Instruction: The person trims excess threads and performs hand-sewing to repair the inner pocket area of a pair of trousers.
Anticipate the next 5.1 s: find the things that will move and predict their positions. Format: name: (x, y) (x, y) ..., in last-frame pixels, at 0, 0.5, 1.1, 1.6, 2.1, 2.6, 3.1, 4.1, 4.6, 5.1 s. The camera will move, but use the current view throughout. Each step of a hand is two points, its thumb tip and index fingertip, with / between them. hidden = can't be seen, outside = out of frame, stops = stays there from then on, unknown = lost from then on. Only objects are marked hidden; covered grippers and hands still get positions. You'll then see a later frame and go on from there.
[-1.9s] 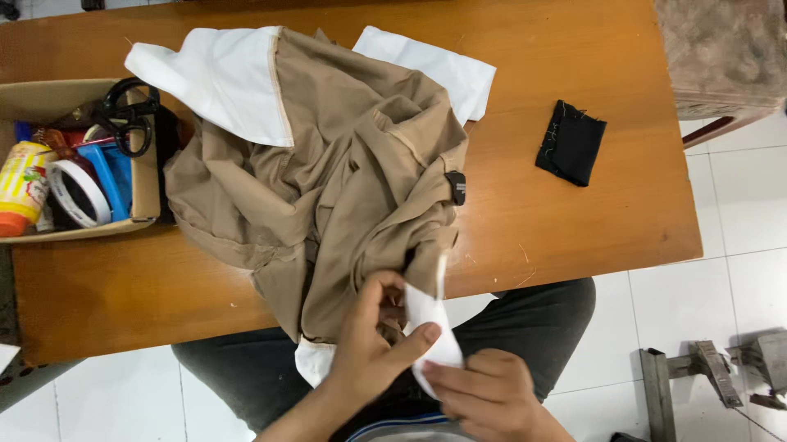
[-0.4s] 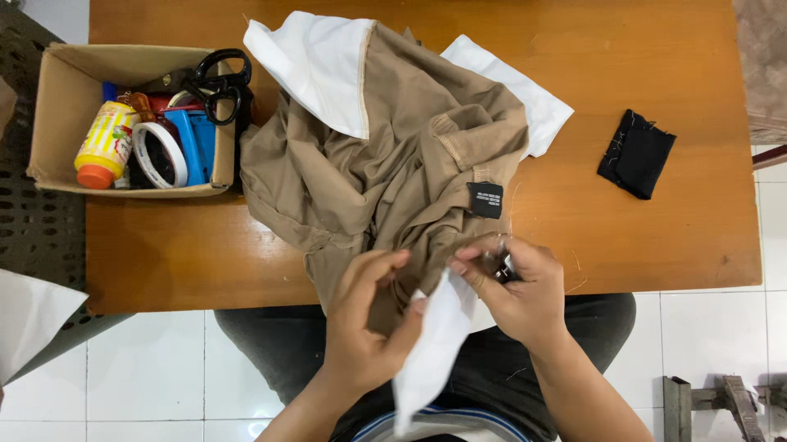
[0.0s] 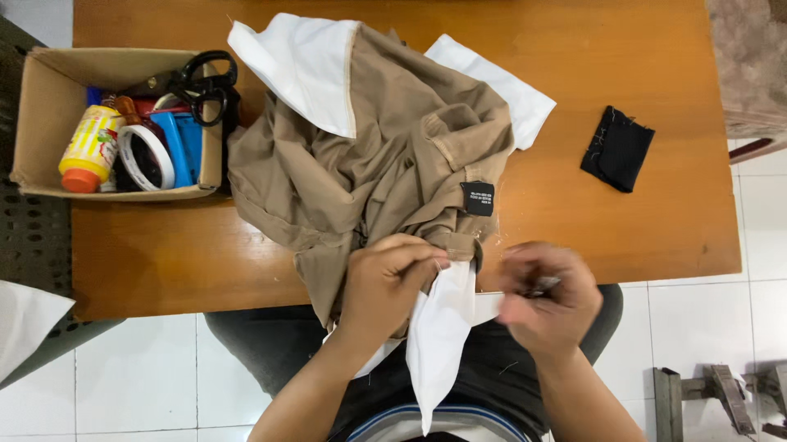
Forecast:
khaki trousers with white pockets: (373, 178) (379, 183) (380, 183) (381, 179) stops
small black thread snips: (539, 286) (469, 289) (453, 278) (451, 275) (448, 275) (448, 275) (449, 278) (448, 281) (457, 279) (498, 275)
left hand: (440, 255)/(449, 256) (432, 258)/(431, 268) (434, 265)/(435, 270) (437, 270)/(438, 271) (431, 271)/(432, 270) (430, 267)/(429, 275) (431, 269)/(429, 279) (429, 269)/(426, 282) (427, 270)/(420, 273) (434, 260)/(427, 255)
right hand: (493, 308)/(517, 254) (459, 300)/(463, 265) (457, 285)/(464, 273) (456, 281)/(463, 270) (450, 283)/(460, 270) (459, 280)/(459, 269) (460, 282)/(458, 274) (461, 286)/(458, 278) (466, 284)/(468, 276) (456, 266)/(471, 243)

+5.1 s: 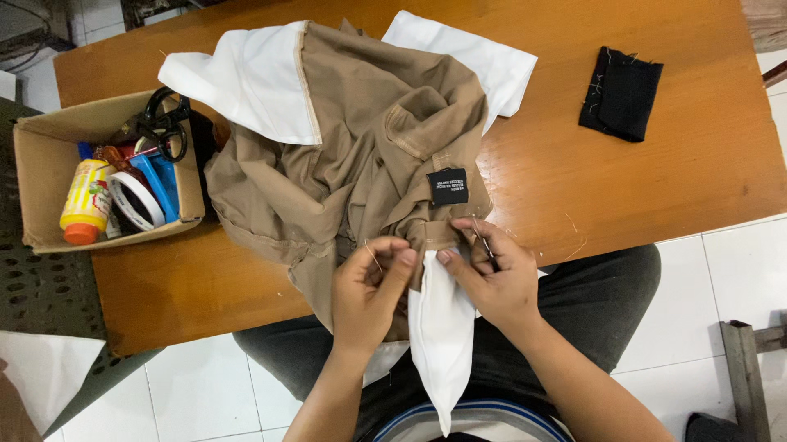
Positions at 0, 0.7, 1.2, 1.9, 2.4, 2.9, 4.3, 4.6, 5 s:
small black thread snips: (489, 255) (490, 276) (495, 288) (484, 305) (474, 318) (507, 309) (462, 309) (510, 310) (506, 307)
left hand: (413, 253)/(408, 248) (404, 258)/(421, 275) (418, 261)/(427, 278) (424, 284)/(424, 272) (420, 266)/(429, 272) (439, 300)/(426, 296) (439, 309)/(427, 304) (441, 307)/(420, 299) (397, 272)/(421, 292)
right hand: (444, 253)/(456, 226) (457, 263)/(454, 263) (460, 268)/(458, 265) (459, 270)/(455, 273) (448, 287)/(440, 282) (504, 325)/(497, 288) (464, 313)/(471, 301) (489, 317)/(502, 289) (490, 316)/(492, 286)

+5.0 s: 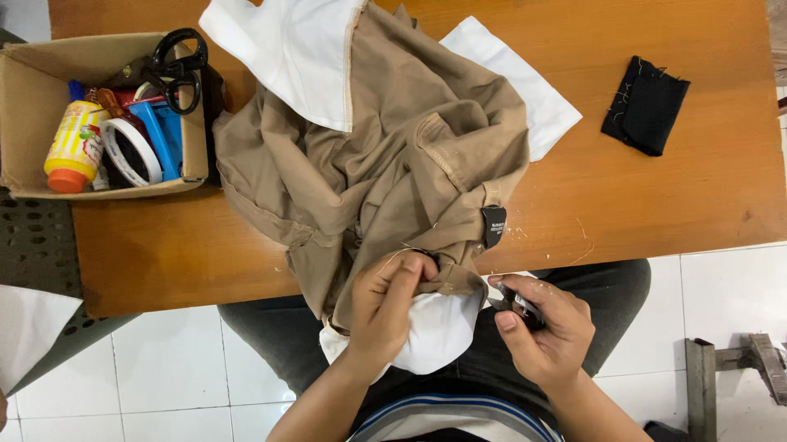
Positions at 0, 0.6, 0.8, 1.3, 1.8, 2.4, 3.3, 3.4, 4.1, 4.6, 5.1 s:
small black thread snips: (518, 304) (505, 289) (506, 300) (520, 288) (532, 269) (546, 265) (565, 336) (555, 330) (549, 306) (550, 307) (551, 263)
left hand: (413, 259)/(434, 281) (438, 277)/(444, 285) (439, 291)/(441, 287) (402, 256)/(404, 256) (395, 240)/(401, 237) (393, 258)/(409, 243) (473, 310)/(461, 277) (474, 308)/(462, 275) (461, 302)/(459, 281) (457, 299)/(465, 288) (368, 239)/(360, 225)
right hand: (502, 312)/(504, 282) (499, 297)/(498, 263) (491, 298)/(502, 279) (451, 295)/(511, 284) (484, 269)/(519, 278) (492, 257)/(531, 272) (490, 332)/(554, 339) (483, 321)/(546, 334) (492, 310)/(538, 315) (486, 312)/(536, 316) (504, 244)/(545, 268)

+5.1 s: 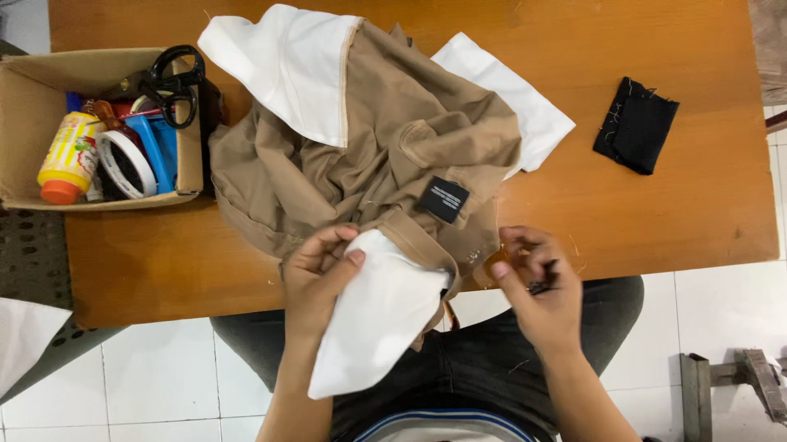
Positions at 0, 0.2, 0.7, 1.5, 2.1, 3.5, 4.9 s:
khaki trousers with white pockets: (369, 174) (368, 173) (367, 174) (366, 181) (369, 182) (369, 184) (379, 197)
small black thread snips: (542, 280) (492, 290) (493, 300) (601, 281) (700, 264) (554, 292) hidden
left hand: (361, 253)/(353, 238) (350, 238)/(345, 226) (394, 263)/(406, 219) (482, 262)/(511, 222) (465, 270)/(475, 213) (460, 306)/(451, 282) (449, 262)/(460, 279)
right hand: (496, 261)/(536, 286) (425, 287)/(483, 296) (453, 291)/(491, 301) (567, 316)/(570, 266) (672, 228)/(693, 263) (494, 294)/(552, 308) (484, 340)/(527, 373)

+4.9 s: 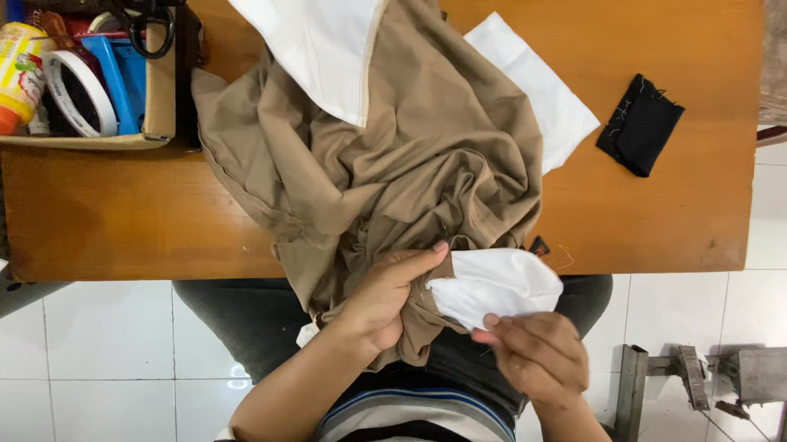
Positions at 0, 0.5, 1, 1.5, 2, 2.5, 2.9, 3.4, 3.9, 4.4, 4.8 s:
khaki trousers with white pockets: (379, 169) (380, 172) (379, 170) (380, 172) (378, 172) (376, 177) (382, 177) (391, 177) (403, 162) (401, 167) (415, 171)
small black thread snips: hidden (543, 337) (560, 297) (570, 322) (619, 332) (625, 336) (648, 321) (633, 429) (683, 414) (606, 356) (775, 401)
left hand: (445, 246)/(455, 265) (448, 259)/(417, 296) (481, 349)/(473, 312) (453, 294)/(457, 303) (354, 299)/(365, 307) (448, 362)/(444, 304) (463, 318)/(461, 321) (496, 301)/(473, 262) (501, 263)/(497, 232) (516, 277)/(504, 230) (571, 292)/(550, 244)
right hand: (475, 330)/(514, 365) (500, 292)/(536, 331) (501, 299)/(551, 310) (499, 335)/(563, 334) (544, 334)/(606, 346) (551, 343)/(607, 347) (576, 292)/(657, 336) (592, 339)/(621, 387) (631, 325)/(666, 383) (583, 285)/(615, 334) (669, 326)/(744, 390)

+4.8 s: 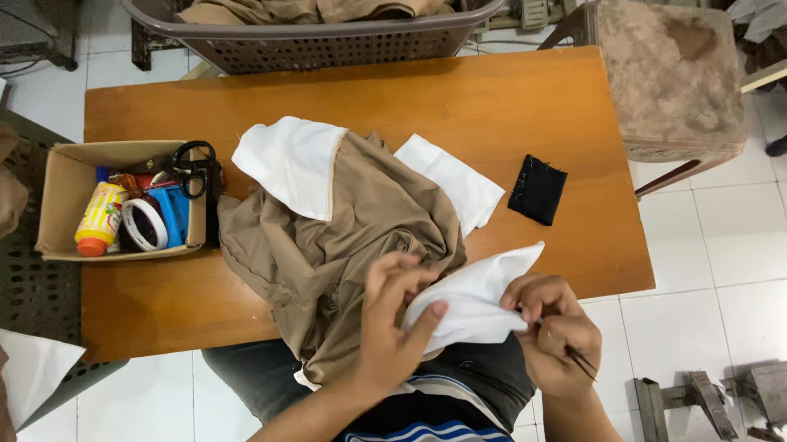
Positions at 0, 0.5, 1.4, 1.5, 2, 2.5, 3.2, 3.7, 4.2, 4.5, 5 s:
small black thread snips: (575, 357) (562, 285) (588, 285) (590, 287) (490, 387) (489, 357) (496, 357) (495, 412) (501, 421) (498, 420) (517, 431)
left hand: (443, 305)/(437, 279) (455, 332)/(444, 310) (396, 337)/(390, 303) (399, 333)/(398, 314) (424, 342)/(433, 337) (428, 350)/(442, 346) (428, 348)/(443, 337) (423, 338)/(439, 335) (426, 337)/(424, 356) (447, 407)/(433, 353) (428, 350)/(431, 345)
right hand: (513, 320)/(562, 354) (502, 274)/(559, 299) (543, 280)/(571, 298) (543, 274)/(574, 299) (446, 350)/(471, 363) (467, 340)/(486, 356) (449, 349)/(494, 355) (466, 369)/(484, 379) (481, 375)/(499, 397) (472, 365)/(491, 388) (458, 390)/(506, 400)

